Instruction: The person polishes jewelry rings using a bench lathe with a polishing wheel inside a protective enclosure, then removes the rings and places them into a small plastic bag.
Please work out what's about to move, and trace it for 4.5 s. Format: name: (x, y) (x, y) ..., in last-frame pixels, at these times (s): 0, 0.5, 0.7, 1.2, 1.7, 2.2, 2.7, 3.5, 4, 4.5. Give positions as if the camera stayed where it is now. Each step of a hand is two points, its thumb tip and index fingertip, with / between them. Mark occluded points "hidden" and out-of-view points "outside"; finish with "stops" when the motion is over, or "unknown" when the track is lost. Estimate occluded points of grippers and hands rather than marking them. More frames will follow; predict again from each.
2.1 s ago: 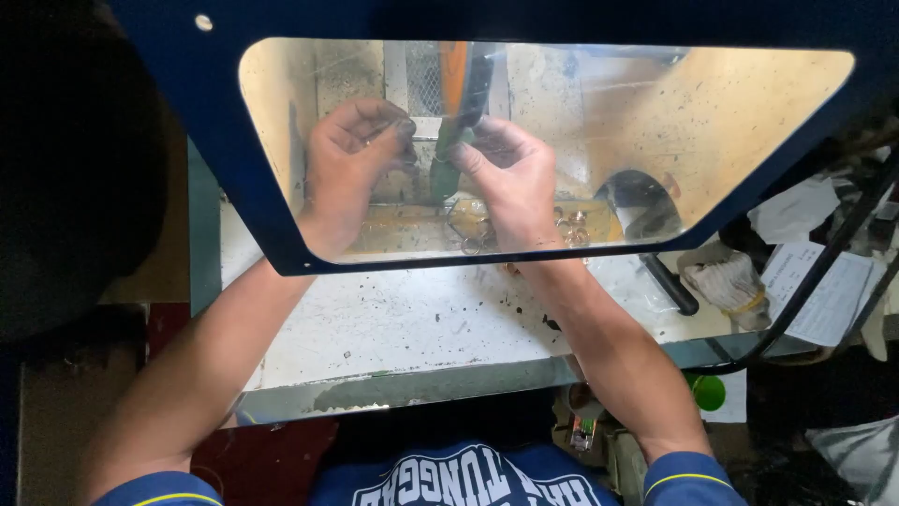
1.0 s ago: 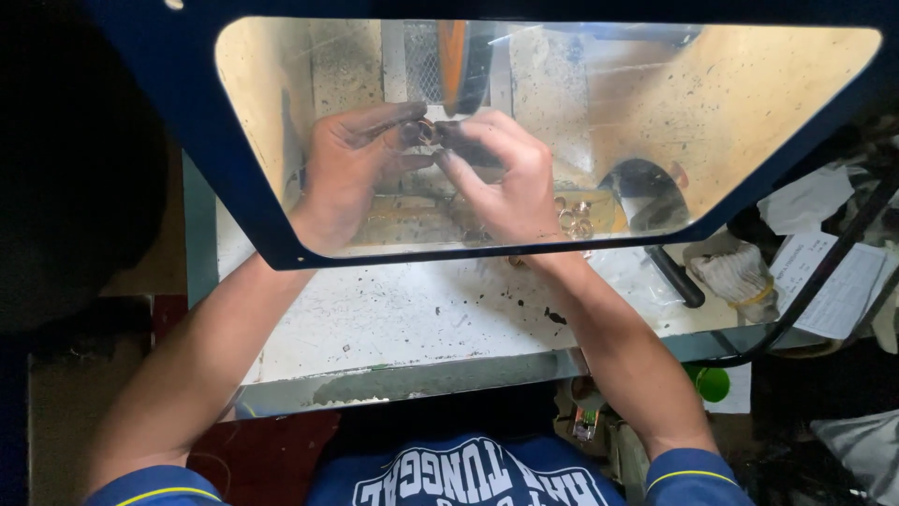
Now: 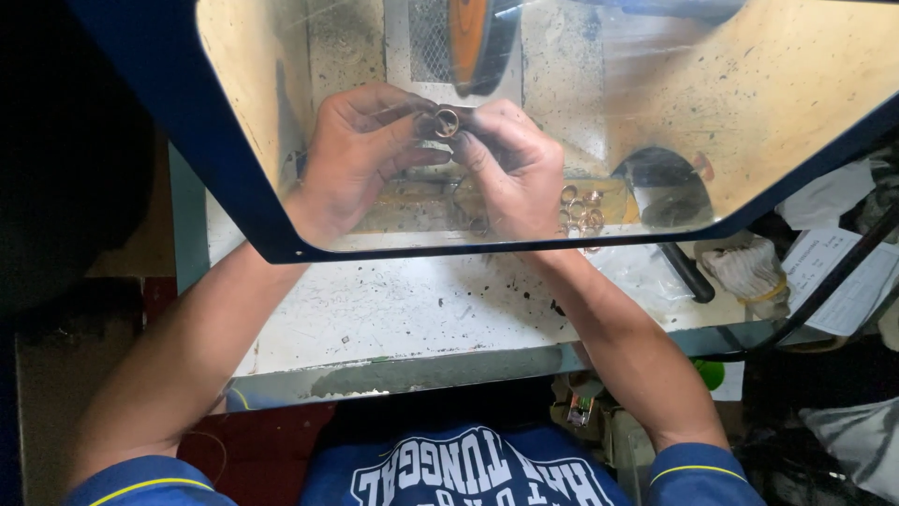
small bunch of gold rings: (445, 124) (461, 110) (462, 114) (466, 106) (454, 105) (451, 121) (451, 112) (449, 119) (455, 112) (456, 112)
left hand: (431, 128)/(435, 109) (452, 100)/(451, 87) (456, 97)/(449, 87) (453, 109)/(458, 93) (443, 97)/(445, 84) (456, 134)/(434, 120) (449, 119)/(439, 99) (451, 112)/(446, 96) (467, 100)/(456, 90) (463, 99)/(452, 103)
right hand: (455, 136)/(449, 114) (473, 105)/(453, 101) (471, 105)/(454, 98) (474, 107)/(458, 103) (462, 105)/(447, 105) (453, 138)/(448, 112) (454, 124)/(455, 99) (457, 125)/(455, 102) (466, 111)/(456, 99) (466, 100)/(459, 90)

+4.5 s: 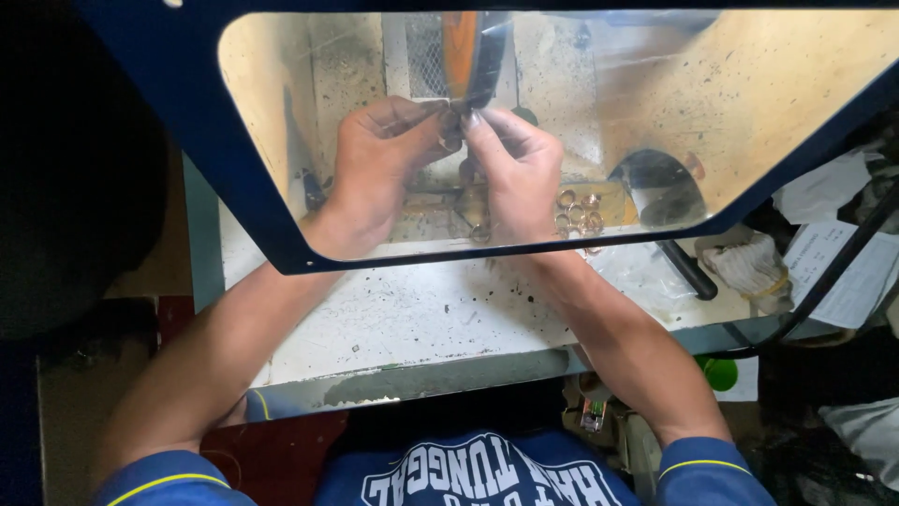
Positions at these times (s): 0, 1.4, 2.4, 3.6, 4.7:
left hand: (462, 112)/(451, 117) (452, 159)/(437, 155) (447, 116)/(417, 119) (446, 122)/(417, 123) (440, 121)/(411, 122)
right hand: (464, 113)/(457, 105) (460, 150)/(462, 126) (460, 128)/(458, 112) stops

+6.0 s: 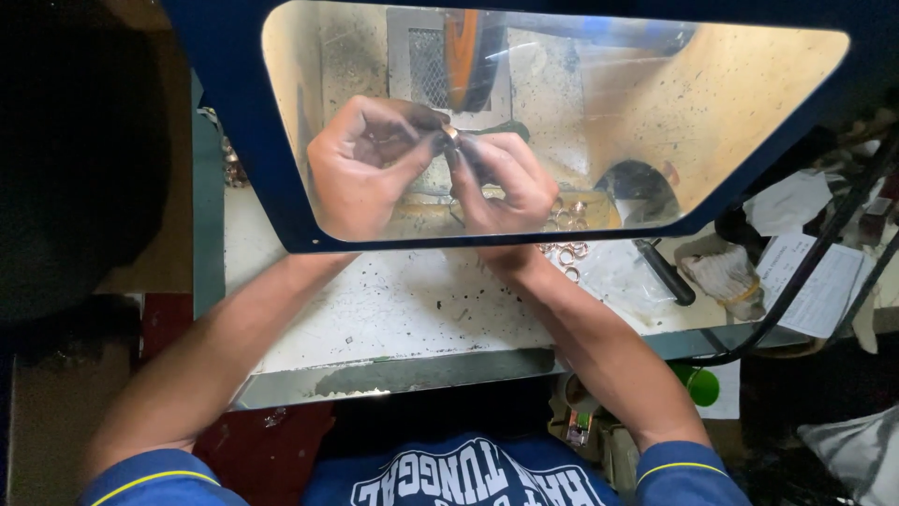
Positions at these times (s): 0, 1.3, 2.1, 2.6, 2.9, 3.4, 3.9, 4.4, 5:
left hand: (449, 140)/(417, 138) (449, 117)/(423, 112) (452, 112)/(425, 114) (453, 114)/(430, 111) (449, 118)/(430, 113) (456, 114)/(429, 114) (457, 117)/(429, 115) (457, 117)/(428, 114) (450, 114)/(423, 111)
right hand: (452, 145)/(452, 140) (454, 125)/(455, 124) (456, 123)/(458, 123) (459, 124)/(460, 122) (464, 124)/(462, 120) (463, 122)/(460, 120) (467, 126)/(465, 126) (465, 124)/(464, 117) (460, 121)/(460, 117)

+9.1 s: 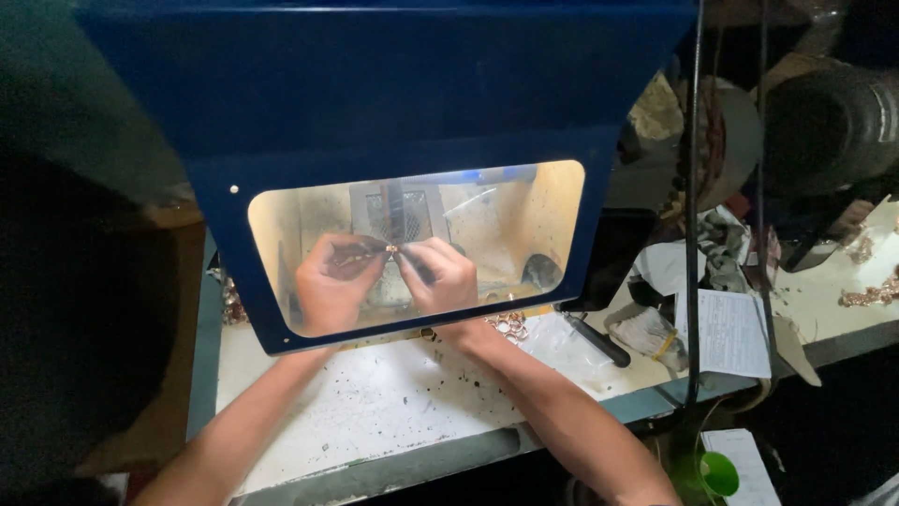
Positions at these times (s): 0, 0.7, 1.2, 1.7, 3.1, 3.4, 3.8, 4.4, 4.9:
left hand: (386, 257)/(365, 249) (388, 247)/(364, 241) (381, 252)/(363, 241) (396, 247)/(373, 239) (393, 250)/(371, 240) (388, 246)/(366, 240) (381, 242)/(367, 235) (389, 240)/(374, 235) (386, 236)/(369, 236)
right hand: (397, 255)/(395, 248) (399, 245)/(396, 236) (390, 248)/(384, 242) (404, 247)/(398, 238) (399, 248)/(397, 239) (400, 248)/(397, 236) (391, 247)/(391, 237) (393, 252)/(392, 239) (377, 248)/(381, 240)

